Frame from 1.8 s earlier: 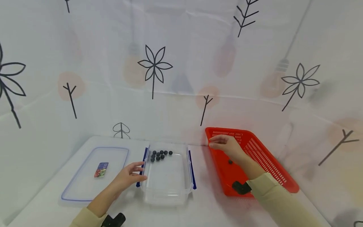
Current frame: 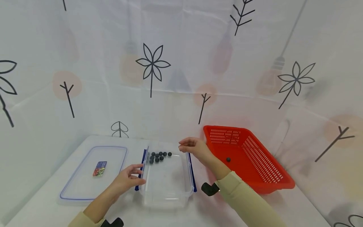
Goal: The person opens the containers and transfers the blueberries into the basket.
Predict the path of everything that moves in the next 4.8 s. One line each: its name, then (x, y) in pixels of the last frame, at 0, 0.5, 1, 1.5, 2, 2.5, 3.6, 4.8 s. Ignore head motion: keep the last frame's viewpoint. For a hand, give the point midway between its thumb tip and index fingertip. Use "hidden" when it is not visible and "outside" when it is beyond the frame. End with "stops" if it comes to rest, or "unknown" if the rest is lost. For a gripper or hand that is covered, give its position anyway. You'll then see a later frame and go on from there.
blueberry: (170, 154) (170, 154) (170, 154) (170, 154) (170, 154) (162, 158) (161, 139) (220, 135)
right hand: (184, 146) (177, 141) (169, 141) (168, 148) (175, 158) (174, 163) (166, 144) (225, 139)

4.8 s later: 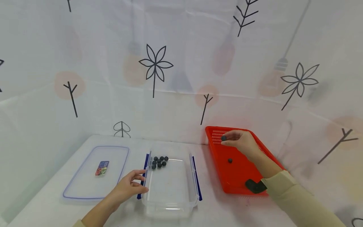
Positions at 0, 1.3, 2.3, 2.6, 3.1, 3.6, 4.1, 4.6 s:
blueberry: (223, 138) (238, 146) (243, 174) (243, 174) hidden hidden hidden hidden
right hand: (228, 140) (244, 149) (247, 147) (244, 144) (236, 142) (225, 146) (210, 149) (199, 150)

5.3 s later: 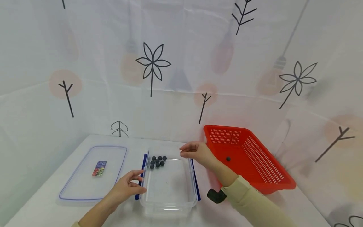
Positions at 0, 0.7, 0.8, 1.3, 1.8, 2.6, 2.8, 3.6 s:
blueberry: (164, 158) (164, 158) (164, 158) (164, 158) (164, 158) (163, 161) (164, 163) (159, 150)
right hand: (185, 152) (172, 148) (171, 147) (165, 149) (170, 158) (170, 163) (171, 165) (165, 152)

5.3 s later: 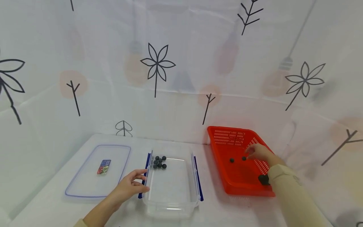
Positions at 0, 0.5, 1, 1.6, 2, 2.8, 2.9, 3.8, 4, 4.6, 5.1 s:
blueberry: (164, 166) (164, 166) (164, 166) (164, 166) (164, 166) (164, 166) (165, 167) (198, 131) (219, 130) (242, 146) (253, 175)
right hand: (252, 156) (230, 144) (196, 146) (172, 156) (169, 159) (169, 170) (169, 169) (202, 133) (223, 131) (247, 148) (248, 146)

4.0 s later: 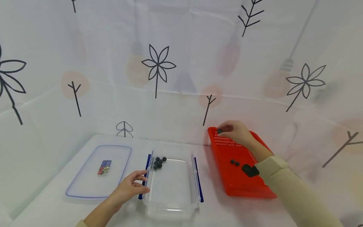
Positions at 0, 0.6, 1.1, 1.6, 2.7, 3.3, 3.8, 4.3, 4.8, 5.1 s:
blueberry: (220, 131) (243, 147) (254, 176) hidden hidden hidden hidden hidden hidden hidden
blueberry: (164, 159) (164, 159) (164, 159) (164, 159) (164, 159) (164, 159) (164, 160) (163, 162) (168, 143) (183, 140)
right hand: (223, 132) (247, 149) (249, 147) (227, 145) (172, 151) (168, 157) (170, 162) (169, 164) (173, 146) (188, 143)

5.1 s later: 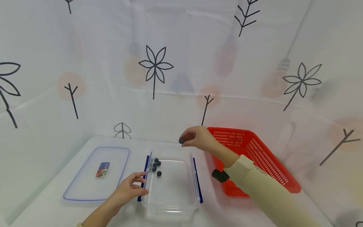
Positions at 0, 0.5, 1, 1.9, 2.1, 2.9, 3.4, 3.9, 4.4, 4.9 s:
blueberry: (181, 141) (218, 143) (238, 144) (232, 178) (232, 178) hidden hidden hidden hidden hidden
right hand: (186, 143) (222, 145) (242, 147) (247, 148) (244, 143) (206, 136) (184, 138) (166, 146) (161, 158) (163, 164)

